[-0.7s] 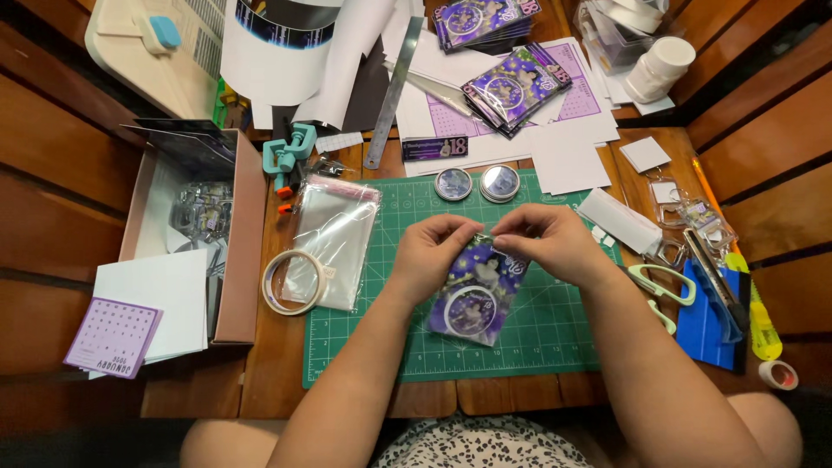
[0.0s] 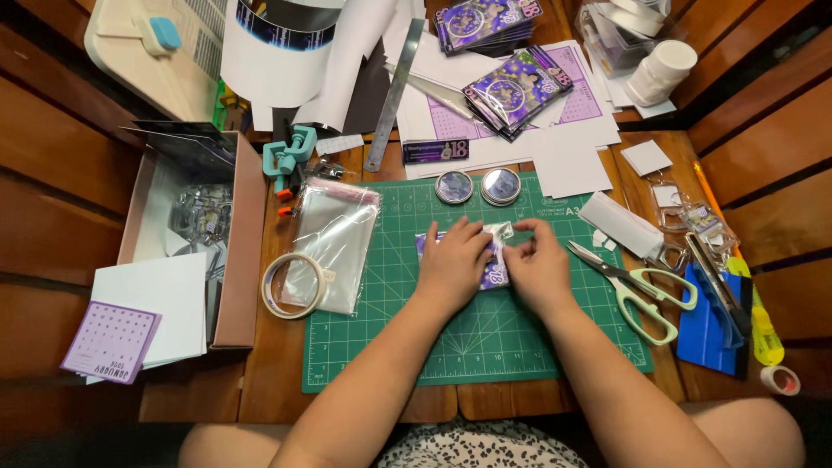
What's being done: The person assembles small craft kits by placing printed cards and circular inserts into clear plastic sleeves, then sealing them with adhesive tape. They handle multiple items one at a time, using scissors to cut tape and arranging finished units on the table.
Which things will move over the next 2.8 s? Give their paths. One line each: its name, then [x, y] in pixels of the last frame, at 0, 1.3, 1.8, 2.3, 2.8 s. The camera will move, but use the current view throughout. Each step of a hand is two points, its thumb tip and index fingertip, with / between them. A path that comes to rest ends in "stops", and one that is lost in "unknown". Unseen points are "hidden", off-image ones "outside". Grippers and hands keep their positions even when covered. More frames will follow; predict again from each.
left hand: [491, 250]/[491, 237] [524, 296]/[511, 249] stops
right hand: [506, 251]/[517, 229] [443, 148]/[443, 139] [444, 133]/[443, 126] [455, 154]/[464, 140] [454, 141]/[461, 127]

